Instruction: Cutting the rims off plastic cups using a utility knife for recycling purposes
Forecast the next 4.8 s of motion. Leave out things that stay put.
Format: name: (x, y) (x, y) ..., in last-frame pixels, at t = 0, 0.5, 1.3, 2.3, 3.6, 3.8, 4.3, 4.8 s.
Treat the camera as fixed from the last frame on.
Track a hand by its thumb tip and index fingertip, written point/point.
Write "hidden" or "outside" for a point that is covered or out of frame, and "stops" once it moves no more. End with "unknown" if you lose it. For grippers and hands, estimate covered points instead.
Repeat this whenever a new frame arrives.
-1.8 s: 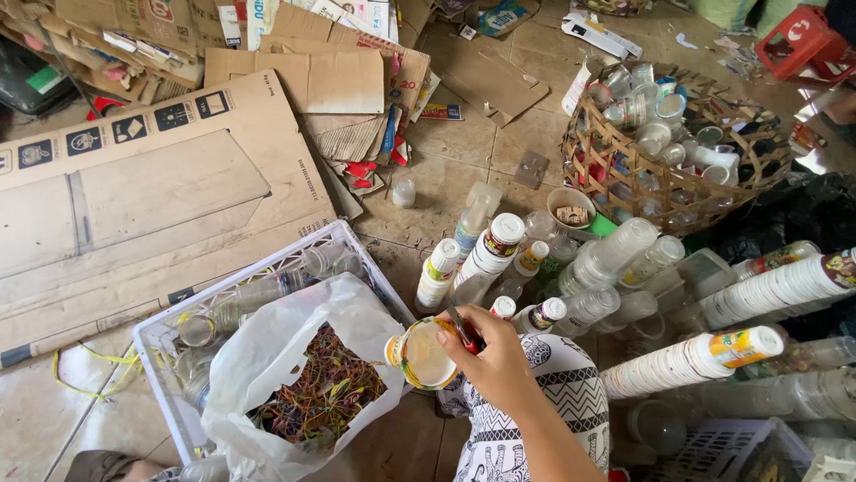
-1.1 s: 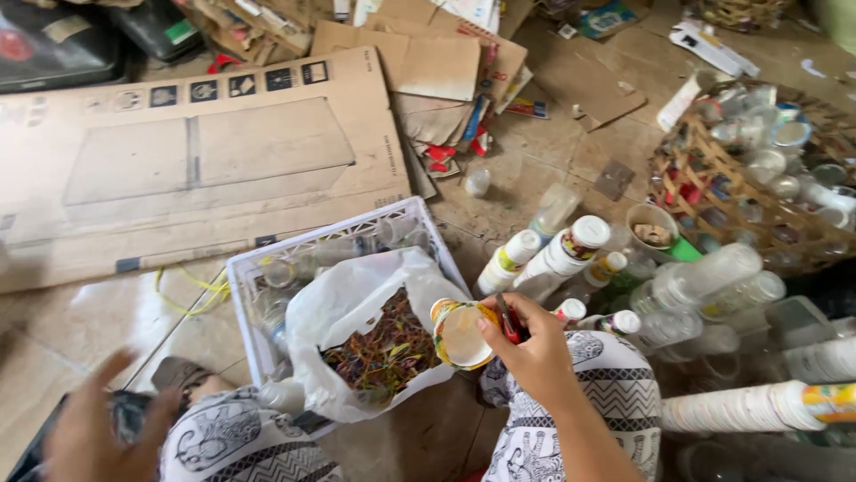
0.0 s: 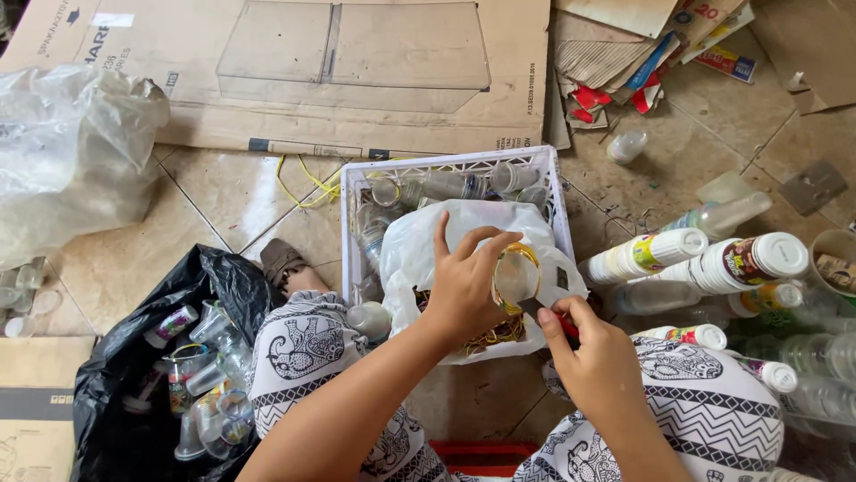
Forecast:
white plastic cup with orange label: (512, 277) (512, 273) (512, 270) (502, 272) (505, 263) (502, 259) (504, 264) (484, 250)
red utility knife: (563, 325) (556, 324) (555, 320) (560, 326) (548, 310) (569, 304) (551, 303) (533, 303)
left hand: (510, 292)/(514, 238) (509, 273)/(509, 232) (529, 295)/(506, 220) (502, 303)/(500, 236) (522, 256)/(502, 224) (515, 251)/(502, 223) (510, 252)/(504, 227) (493, 238)/(485, 215)
right hand: (543, 320)/(553, 322) (536, 313)/(537, 316) (538, 310)/(537, 317) (538, 303)/(535, 314) (528, 291)/(519, 305) (552, 284)/(540, 299) (531, 287)/(528, 299) (512, 281)/(504, 300)

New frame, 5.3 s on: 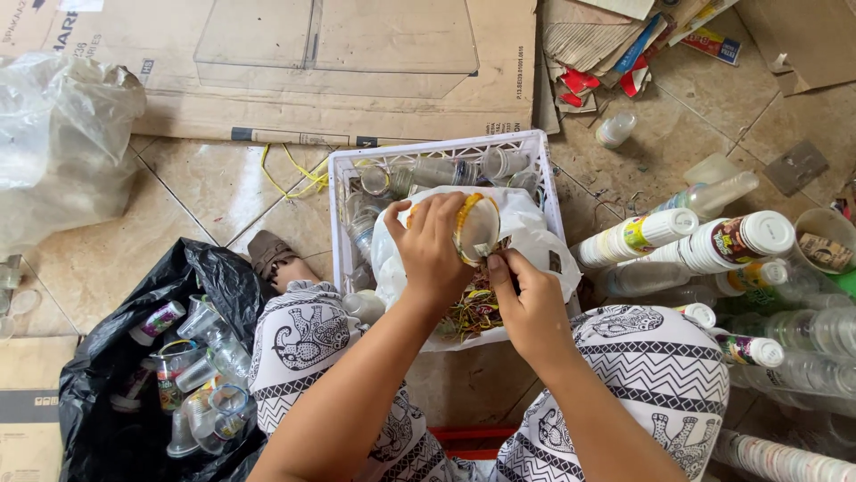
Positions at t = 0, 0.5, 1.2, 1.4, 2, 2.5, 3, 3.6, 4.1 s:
white plastic cup with orange label: (472, 229) (488, 231) (483, 244) (485, 246) (479, 238) (478, 238) (489, 247) (479, 233) (481, 233)
red utility knife: (515, 278) (538, 270) (549, 274) (544, 274) (544, 271) (532, 276) (541, 284) (543, 272) (547, 276)
left hand: (477, 212)/(469, 194) (493, 227)/(481, 191) (504, 255)/(475, 215) (503, 258)/(475, 214) (501, 252)/(467, 210) (496, 246)/(464, 212) (499, 243)/(482, 215) (486, 228)/(470, 202) (496, 231)/(472, 200)
right hand: (497, 253)/(487, 280) (520, 254)/(512, 271) (528, 258)/(525, 269) (526, 258)/(520, 269) (523, 256)/(520, 268) (514, 259)/(508, 276) (505, 267)/(516, 283) (512, 265)/(526, 246) (529, 255)/(524, 259)

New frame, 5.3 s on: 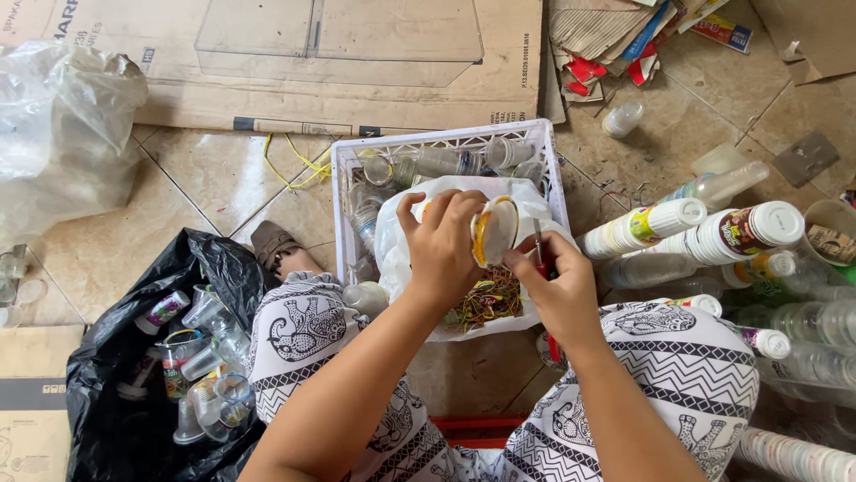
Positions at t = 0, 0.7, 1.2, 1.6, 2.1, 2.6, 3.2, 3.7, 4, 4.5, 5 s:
white plastic cup with orange label: (492, 230) (487, 224) (476, 215) (477, 227) (473, 222) (484, 224) (487, 227) (496, 231) (495, 228) (508, 233) (506, 245)
red utility knife: (544, 272) (529, 282) (535, 262) (535, 267) (531, 270) (540, 267) (556, 277) (550, 284) (551, 290) (543, 306) (565, 305)
left hand: (492, 213)/(484, 204) (465, 203)/(482, 196) (500, 236)/(456, 179) (500, 240)/(462, 204) (494, 237)/(449, 200) (500, 246)/(470, 194) (507, 236)/(471, 199) (491, 229)/(483, 195) (458, 225)/(480, 190) (473, 214)/(494, 196) (521, 236)/(534, 233)
right hand: (508, 253)/(516, 261) (506, 261)/(507, 278) (512, 244)/(515, 239) (519, 252)/(515, 264) (510, 255)/(504, 270) (523, 251)/(515, 265) (526, 248)/(525, 253) (519, 258)/(520, 265) (517, 263)/(518, 271) (511, 274)/(513, 277) (572, 248)/(569, 256)

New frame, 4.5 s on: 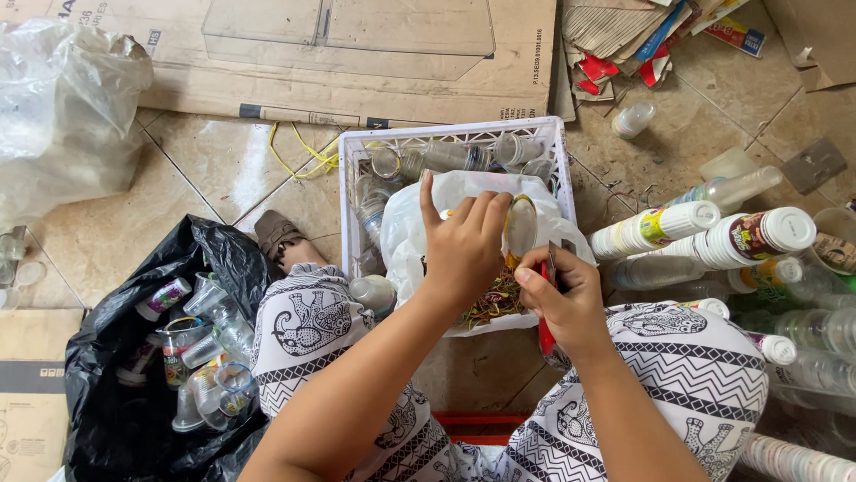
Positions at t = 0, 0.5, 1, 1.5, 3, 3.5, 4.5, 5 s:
white plastic cup with orange label: (518, 230) (513, 243) (510, 260) (482, 249) (483, 225) (489, 228) (507, 240) (480, 209)
red utility knife: (550, 305) (573, 304) (588, 282) (538, 276) (537, 272) (535, 269) (558, 295) (555, 273)
left hand: (483, 210)/(505, 192) (529, 234)/(542, 231) (522, 290)/(509, 225) (498, 269)/(461, 225) (501, 238)/(470, 202) (496, 227)/(479, 200) (508, 239)/(511, 202) (479, 239)/(469, 179)
right hand: (518, 272)/(520, 275) (581, 248)/(577, 255) (552, 258)/(560, 249) (520, 270)/(519, 277) (518, 259)/(512, 273) (516, 255)/(512, 273) (523, 263)/(527, 276) (526, 257)/(531, 265)

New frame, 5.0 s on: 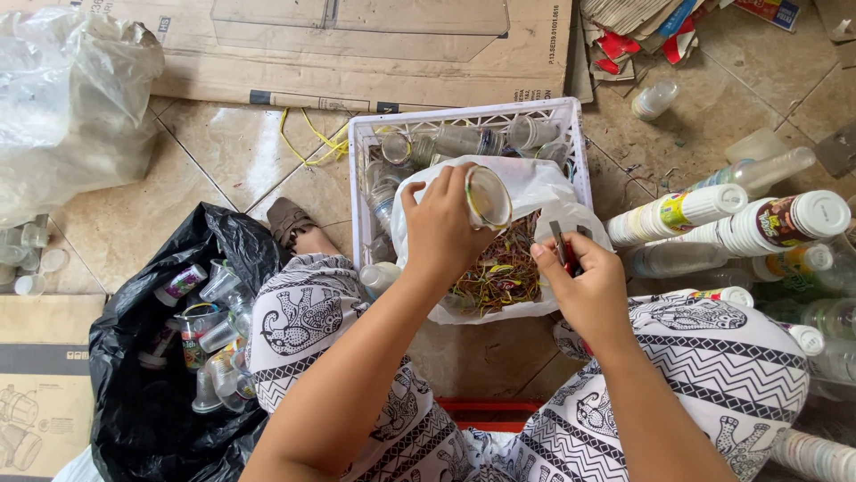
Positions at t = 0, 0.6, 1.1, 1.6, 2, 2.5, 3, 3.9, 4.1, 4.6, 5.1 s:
white plastic cup with orange label: (486, 197) (477, 192) (482, 201) (477, 220) (485, 327) (475, 335) (462, 382) (491, 338) (499, 326) (529, 281) (544, 229)
red utility knife: (564, 264) (589, 268) (618, 345) (641, 389) (646, 360) (640, 376) (635, 393) (626, 387) (628, 333) (609, 309) (599, 297)
left hand: (485, 228)/(474, 166) (496, 218)/(467, 162) (502, 228)/(474, 169) (496, 242)/(492, 197) (457, 329)/(518, 280) (461, 367)/(524, 320) (535, 411)/(569, 377) unknown
right hand: (533, 247)/(539, 255) (564, 238)/(576, 248) (656, 335)/(646, 301) (675, 410)/(680, 365) (596, 382)/(643, 364) (569, 402)/(626, 386) (568, 438)/(617, 405) (575, 428)/(616, 403) (584, 368)/(601, 330) (568, 298)/(573, 279) (554, 285)/(564, 274)

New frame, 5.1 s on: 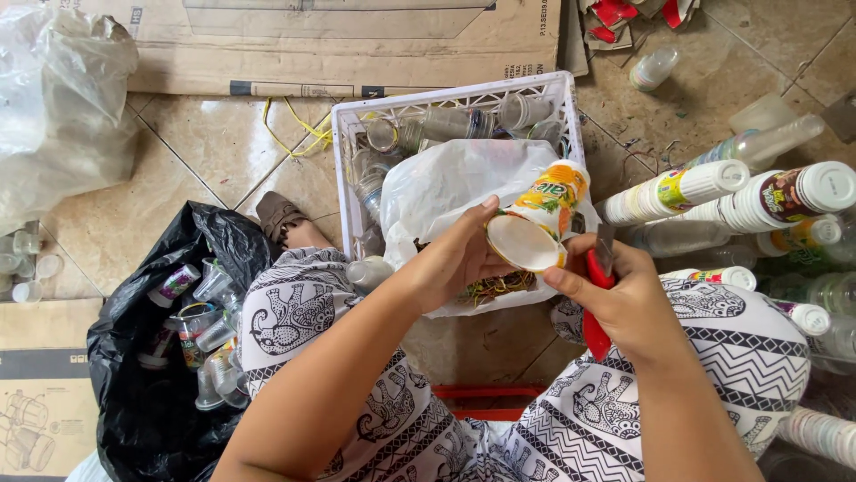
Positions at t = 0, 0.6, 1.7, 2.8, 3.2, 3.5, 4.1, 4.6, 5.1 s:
white plastic cup with orange label: (540, 217) (523, 187) (507, 165) (493, 156) (503, 159) (506, 163) (491, 157) (487, 159) (494, 166)
red utility knife: (599, 287) (598, 269) (549, 293) (555, 291) (547, 287) (551, 295) (544, 293) stops
left hand: (489, 193)/(533, 220) (504, 213)/(523, 200) (517, 225)/(500, 174) (513, 208)/(490, 170) (504, 209)/(500, 178) (509, 217)/(500, 183) (508, 206)/(487, 177) (513, 206)/(480, 177) (527, 215)/(480, 178)
right hand: (552, 275)/(563, 263) (543, 257)/(564, 246) (550, 229)/(534, 249) (553, 231)/(539, 249) (538, 239)/(526, 257) (539, 238)/(527, 260) (536, 230)/(523, 252) (537, 225)/(525, 248) (536, 222)/(524, 242)

